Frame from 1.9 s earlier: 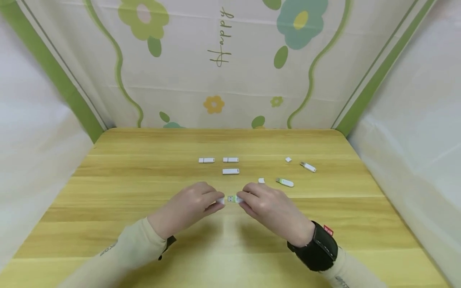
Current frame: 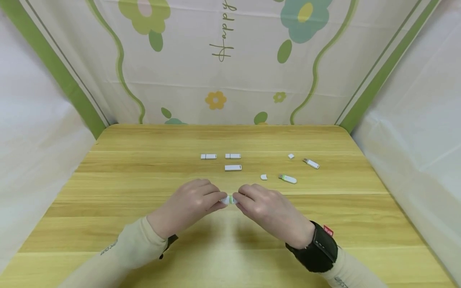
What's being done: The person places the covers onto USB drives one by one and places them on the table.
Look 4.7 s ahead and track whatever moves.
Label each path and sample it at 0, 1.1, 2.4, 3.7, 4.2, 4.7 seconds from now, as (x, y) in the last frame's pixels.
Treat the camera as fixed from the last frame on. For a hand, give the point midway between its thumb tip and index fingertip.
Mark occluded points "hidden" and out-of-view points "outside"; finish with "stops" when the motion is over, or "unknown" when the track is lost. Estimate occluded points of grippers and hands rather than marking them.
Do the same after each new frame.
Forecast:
white USB drive with green band: (235, 200) (233, 196) (207, 172) (206, 172) (207, 171) hidden
rounded white USB cap: (225, 200) (224, 196) (201, 172) (202, 171) (199, 169) hidden
left hand: (224, 202) (222, 199) (201, 176) (200, 175) (200, 173) (228, 175)
right hand: (237, 203) (235, 198) (210, 175) (211, 170) (222, 165) (283, 173)

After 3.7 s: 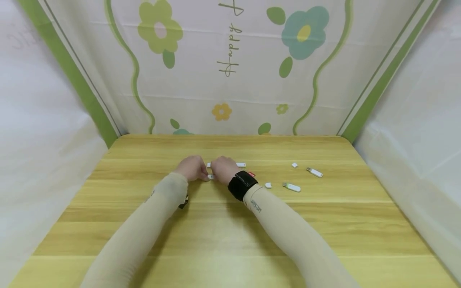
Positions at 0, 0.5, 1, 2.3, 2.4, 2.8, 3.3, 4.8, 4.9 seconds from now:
white USB drive with green band: (292, 187) (292, 187) (292, 187) (291, 190) (290, 191) (287, 192) (269, 199) (246, 202) (246, 202)
rounded white USB cap: (268, 185) (268, 185) (268, 185) hidden hidden hidden (246, 193) (235, 202) (235, 202)
left hand: (207, 180) (206, 179) (233, 180) (267, 192) (266, 192) (262, 192) (248, 197) (237, 204) (235, 204)
right hand: (217, 176) (228, 171) (285, 179) (295, 195) (296, 196) (293, 197) (271, 204) (244, 205) (244, 206)

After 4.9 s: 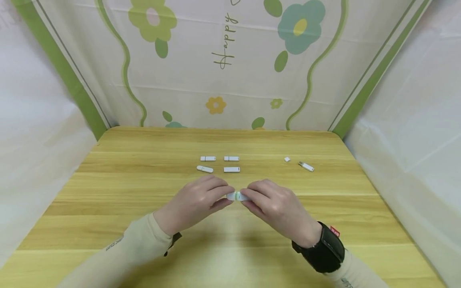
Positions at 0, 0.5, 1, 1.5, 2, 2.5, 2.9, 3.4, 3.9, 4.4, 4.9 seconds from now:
white USB drive with green band: (243, 196) (242, 198) (241, 201) (242, 200) (253, 189) (267, 174) (264, 162) (257, 160) stops
rounded white USB cap: (231, 196) (232, 198) (234, 200) (235, 200) (244, 189) (258, 173) (259, 162) (253, 160) stops
left hand: (232, 198) (234, 201) (235, 202) (236, 202) (246, 191) (261, 177) (261, 166) (251, 162) (252, 161) (284, 158) (291, 161)
right hand: (241, 200) (242, 201) (242, 202) (243, 201) (253, 193) (268, 178) (268, 165) (259, 162) (263, 159) (298, 158) (309, 168)

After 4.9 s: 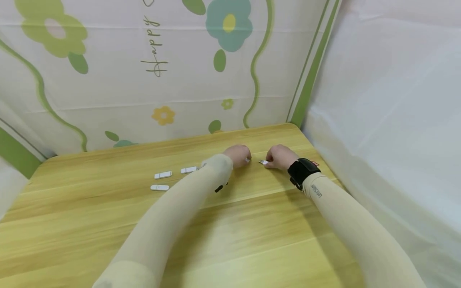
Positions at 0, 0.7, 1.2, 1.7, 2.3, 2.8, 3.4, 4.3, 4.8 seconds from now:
white USB drive with dark band: (266, 162) (265, 169) (243, 186) (220, 200) (187, 219) (172, 223) (170, 222) (178, 217) (182, 217)
square white USB cap: (248, 160) (222, 180) (195, 201) (164, 220) (157, 231) (150, 231) (150, 229) (160, 224) (167, 221)
left hand: (249, 161) (244, 174) (197, 207) (166, 225) (157, 235) (149, 234) (151, 233) (161, 227) (168, 224)
right hand: (267, 166) (265, 173) (241, 191) (217, 207) (182, 227) (165, 229) (162, 227) (171, 223) (175, 221)

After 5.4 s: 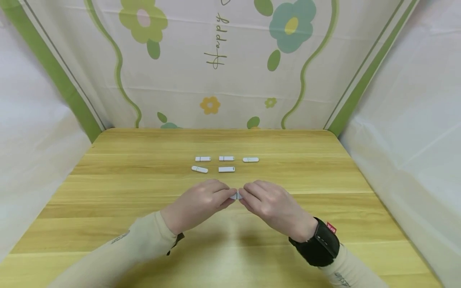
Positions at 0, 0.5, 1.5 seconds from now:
white USB drive with dark band: (240, 196) (255, 182) (256, 169)
square white USB cap: (234, 196) (249, 182) (253, 169)
left hand: (233, 197) (251, 186) (253, 171)
right hand: (241, 196) (255, 185) (255, 171)

